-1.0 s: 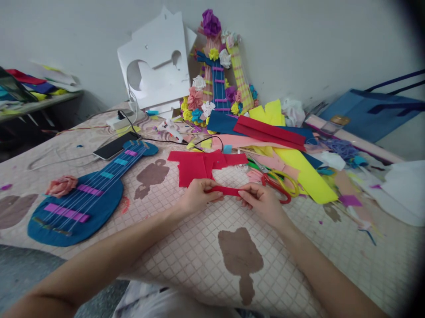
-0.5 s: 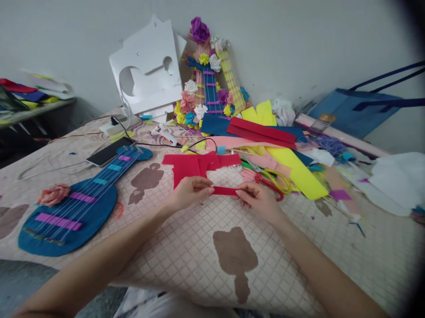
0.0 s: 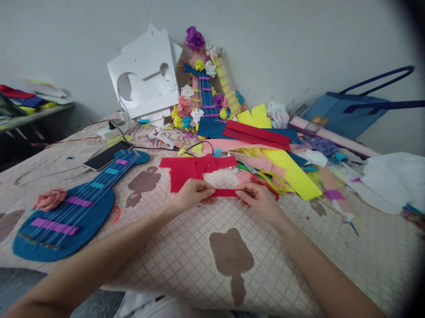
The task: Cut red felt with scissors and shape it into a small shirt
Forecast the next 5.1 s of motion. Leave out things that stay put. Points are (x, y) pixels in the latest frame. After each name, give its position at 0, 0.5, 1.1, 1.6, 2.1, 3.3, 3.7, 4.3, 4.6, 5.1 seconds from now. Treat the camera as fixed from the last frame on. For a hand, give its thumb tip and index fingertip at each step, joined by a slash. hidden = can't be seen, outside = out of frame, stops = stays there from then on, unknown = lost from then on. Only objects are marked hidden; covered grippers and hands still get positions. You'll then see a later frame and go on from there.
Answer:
narrow folded red strip: (224, 193) (247, 169) (255, 171) (254, 175) (254, 177) (255, 176) (253, 178) (243, 176) stops
scissors with red and yellow handles: (264, 178) (263, 180) (284, 175) (275, 179) (274, 179) (283, 182) (285, 178) stops
green and black pen-shaped tool: (245, 167) (245, 167) (245, 167) (253, 168) (253, 168) (256, 166) (254, 172) (246, 169) stops
red felt rectangle: (184, 172) (184, 172) (184, 172) (184, 172) (184, 172) (184, 172) (184, 172) (184, 172) (194, 183) (192, 184)
left hand: (217, 191)/(215, 195) (235, 170)/(236, 174) (249, 172)/(247, 173) (248, 174)/(245, 177) (243, 177)/(245, 179) (244, 176)/(244, 178) (244, 174)/(245, 178) (231, 192)/(233, 191) (193, 181)/(196, 180) (176, 188)/(189, 183)
right hand: (237, 192)/(236, 195) (265, 187)/(269, 181) (282, 180)/(291, 171) (272, 183)/(280, 173) (271, 183)/(280, 173) (272, 174)/(269, 166) (266, 185)/(263, 179) (257, 185)/(247, 180) (248, 185)/(240, 182) (214, 199)/(206, 199)

